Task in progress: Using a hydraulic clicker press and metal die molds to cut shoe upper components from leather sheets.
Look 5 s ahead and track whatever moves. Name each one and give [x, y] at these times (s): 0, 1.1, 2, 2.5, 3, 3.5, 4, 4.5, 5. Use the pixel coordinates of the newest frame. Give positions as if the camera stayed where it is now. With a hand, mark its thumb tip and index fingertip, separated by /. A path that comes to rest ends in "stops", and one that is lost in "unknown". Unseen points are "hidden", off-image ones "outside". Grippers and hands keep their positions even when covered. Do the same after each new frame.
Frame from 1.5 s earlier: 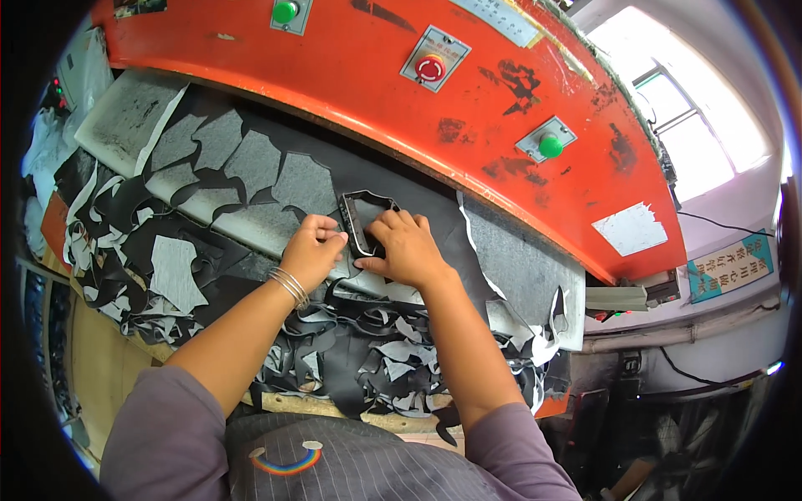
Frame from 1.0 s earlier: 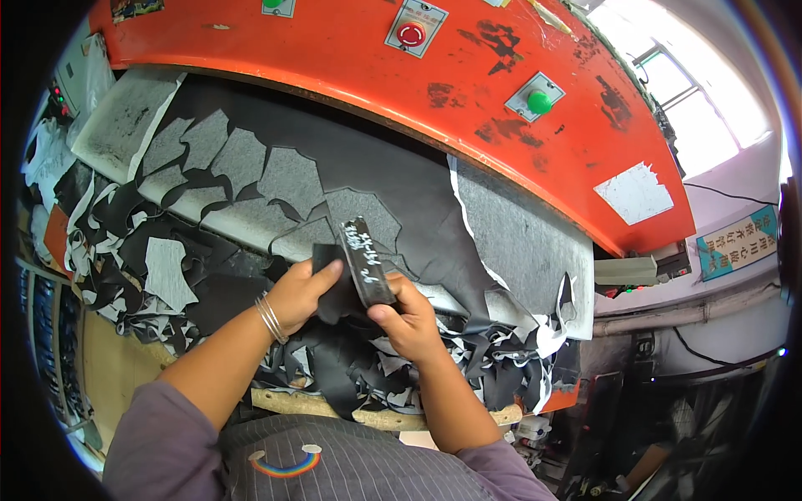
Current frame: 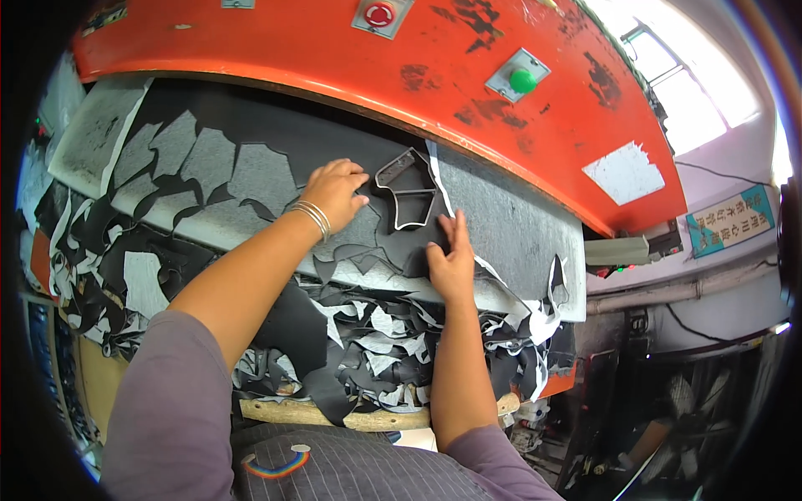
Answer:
angular metal cutting die: [406, 190] [409, 185] [408, 188] [383, 223] [383, 223] [383, 223] [383, 223] [432, 237] [380, 359]
angular black leather piece: [296, 326] [296, 326] [296, 326] [296, 326] [296, 326] [335, 320] [315, 312] [359, 291] [359, 292]
sliding press table with gray cutting board: [307, 244] [307, 244] [307, 244] [307, 244] [307, 244] [315, 225] [298, 229] stops
left hand: [367, 201]/[367, 180] [366, 189]/[366, 175] [368, 192]/[369, 179] [209, 94]/[215, 103] [194, 256]/[186, 256] [317, 342]/[317, 304] [298, 319]/[287, 306] [351, 293]/[358, 283] [368, 296]/[363, 278]
right hand: [435, 247]/[462, 212] [432, 241]/[453, 203] [427, 245]/[439, 209] [496, 220]/[516, 206] [354, 391]/[370, 376] [306, 451]/[333, 426] [376, 290]/[394, 269] [418, 258]/[425, 253] [401, 404]/[408, 380]

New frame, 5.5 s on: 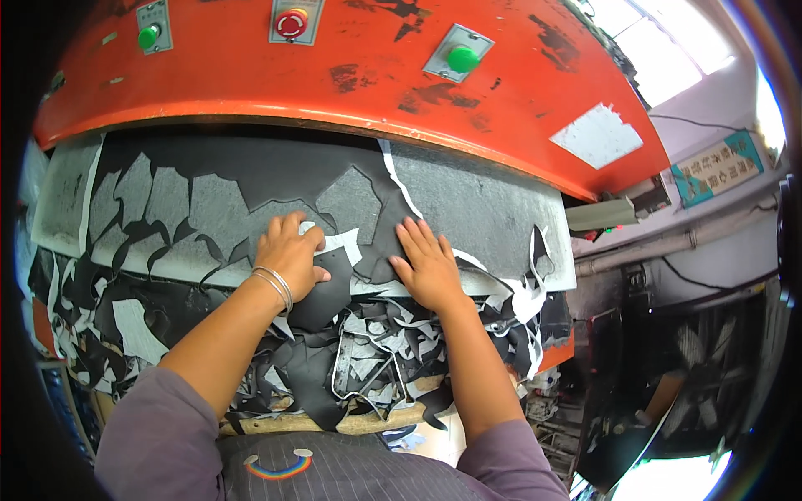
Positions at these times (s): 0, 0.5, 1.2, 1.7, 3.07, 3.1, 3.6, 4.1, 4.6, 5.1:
leaf-shaped metal cutting die: hidden hidden hidden hidden hidden hidden hidden outside [447, 252] [439, 248]
angular black leather piece: [322, 293] [323, 292] [211, 359] stops
angular leather piece with white backing: [333, 242] [330, 244] [250, 291] [200, 323] stops
large black leather sheet with cutouts: [269, 173] [272, 174] [266, 175] [262, 173] [254, 181] stops
left hand: [322, 276]/[317, 244] [330, 283]/[305, 224] [216, 303]/[189, 272] [439, 251]/[430, 218] [384, 386]/[382, 377] [380, 385]/[377, 376] [301, 367]/[302, 355] [314, 288]/[317, 284] [401, 256]/[395, 238] [407, 273]/[406, 255]
right hand: [396, 261]/[405, 229] [437, 303]/[446, 269] [482, 291]/[495, 263] [496, 279]/[497, 264] [498, 232]/[491, 192] [488, 207]/[479, 159] unknown

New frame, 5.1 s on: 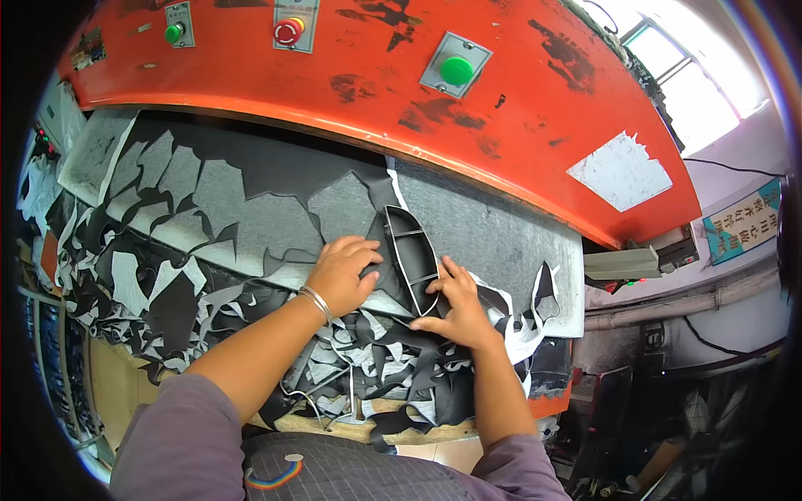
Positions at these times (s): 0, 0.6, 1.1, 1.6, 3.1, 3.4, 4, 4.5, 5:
leaf-shaped metal cutting die: [412, 259] [426, 249] [424, 246] [414, 244] [424, 247] [410, 269] stops
sliding press table with gray cutting board: [263, 244] [263, 244] [263, 244] [263, 244] [263, 244] [263, 244] [263, 244] [289, 249] [278, 234]
left hand: [373, 278]/[376, 259] [392, 243]/[392, 231] [380, 223]/[383, 214] [379, 220]/[382, 212] [378, 223]/[383, 212] [338, 225]/[341, 212] unknown
right hand: [415, 325]/[434, 297] [422, 313]/[442, 284] [425, 305]/[451, 252] [445, 302]/[480, 244] [423, 309]/[467, 243] [419, 325]/[466, 255] [427, 178]/[482, 166] [336, 438]/[367, 417] [370, 396]/[388, 380]

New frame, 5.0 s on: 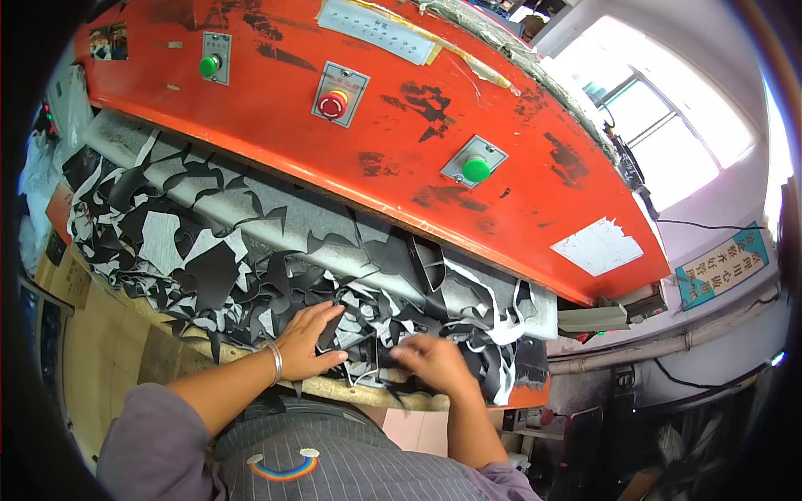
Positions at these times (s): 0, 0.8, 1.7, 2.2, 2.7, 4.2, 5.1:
leaf-shaped metal cutting die: [429, 266] [434, 310] [573, 57] [578, 67] stops
angular leather piece with white backing: [215, 243] [215, 243] [215, 243] [215, 243] [215, 243] [203, 282] [412, 331]
leaf-shaped black leather pieces: hidden hidden [263, 374] [214, 353] [185, 328] [123, 202] [134, 233]
left hand: [340, 359]/[335, 307] [443, 328]/[415, 282] [268, 382]/[272, 362] [185, 326]/[219, 323] [166, 316]/[203, 318] [125, 207]/[119, 193] [135, 236]/[130, 218]
right hand: [396, 352]/[407, 344] [438, 333]/[436, 311] [579, 71]/[594, 66] [229, 355]/[232, 314] [195, 318]/[200, 311] [190, 289]/[214, 265] [399, 355]/[417, 347]

